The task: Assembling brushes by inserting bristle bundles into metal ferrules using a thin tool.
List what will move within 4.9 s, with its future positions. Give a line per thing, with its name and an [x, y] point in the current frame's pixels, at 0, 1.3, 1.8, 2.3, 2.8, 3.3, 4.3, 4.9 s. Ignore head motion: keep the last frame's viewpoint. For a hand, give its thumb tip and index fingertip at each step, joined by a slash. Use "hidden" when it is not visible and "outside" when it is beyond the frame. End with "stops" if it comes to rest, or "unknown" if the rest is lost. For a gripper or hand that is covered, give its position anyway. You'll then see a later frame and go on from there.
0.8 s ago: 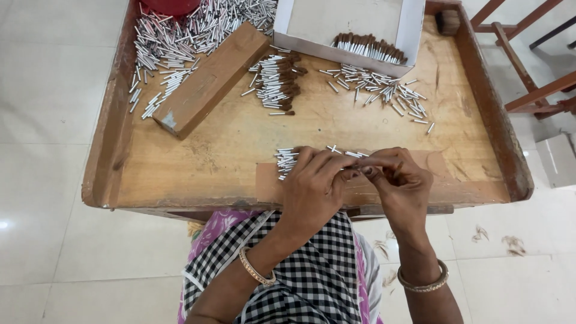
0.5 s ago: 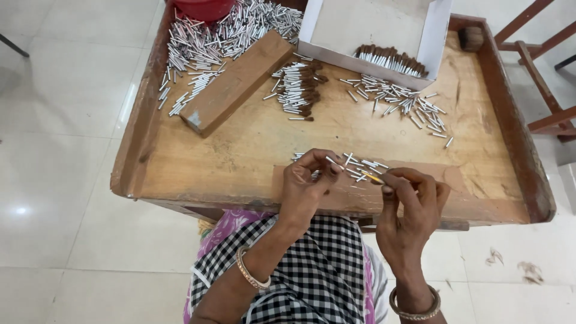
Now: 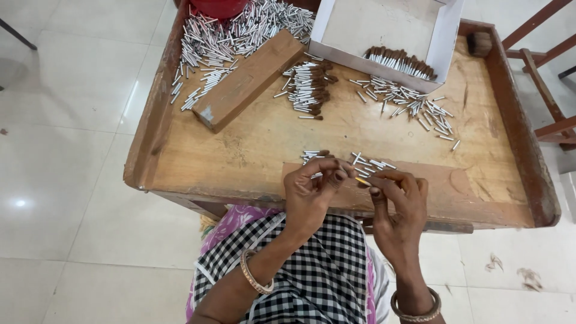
thin yellow-tipped tool: [367, 183] [376, 171] [384, 187] [370, 187] [416, 200] [389, 193] [371, 194] [416, 214]
metal ferrule with bristles: hidden hidden [353, 174] [348, 174] [364, 192] [340, 160] hidden hidden
metal ferrule with bristles: hidden hidden hidden hidden hidden [357, 180] [344, 182] [363, 198]
left hand: [345, 173]/[347, 169] [345, 178]/[347, 164] [356, 178]/[358, 171] [352, 178]/[355, 172] [356, 199]/[367, 191] [332, 168]/[335, 159] [351, 186]/[351, 183] [357, 200]/[364, 191]
right hand: [375, 188]/[371, 180] [384, 178]/[377, 164] [388, 191]/[394, 179] [387, 192]/[379, 183] [381, 187]/[376, 187] [379, 185]/[377, 187] [389, 203]/[378, 191] [374, 192]/[374, 189]

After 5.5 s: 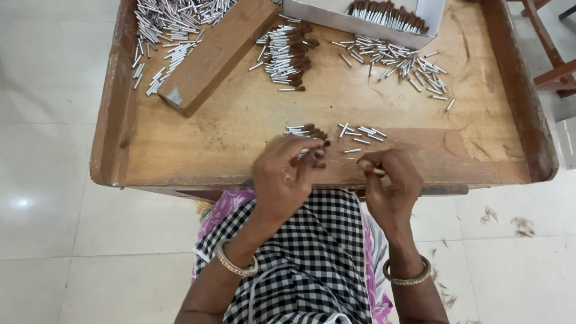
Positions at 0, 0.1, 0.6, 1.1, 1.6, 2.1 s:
thin yellow-tipped tool: [378, 171] [363, 153] [372, 155] [355, 168] [405, 185] [354, 196]
metal ferrule with bristles: [352, 150] [352, 150] [336, 159] [333, 159] [352, 180] [333, 165]
left hand: [313, 151]/[320, 142] [293, 144]/[302, 134] [342, 164]/[342, 159] [341, 161]/[341, 157] [341, 182]/[354, 173] [334, 173]/[341, 173]
right hand: [370, 170]/[361, 167] [373, 160]/[364, 149] [366, 167]/[372, 152] [376, 175]/[365, 166] [362, 170]/[360, 171] [347, 177]/[350, 177]

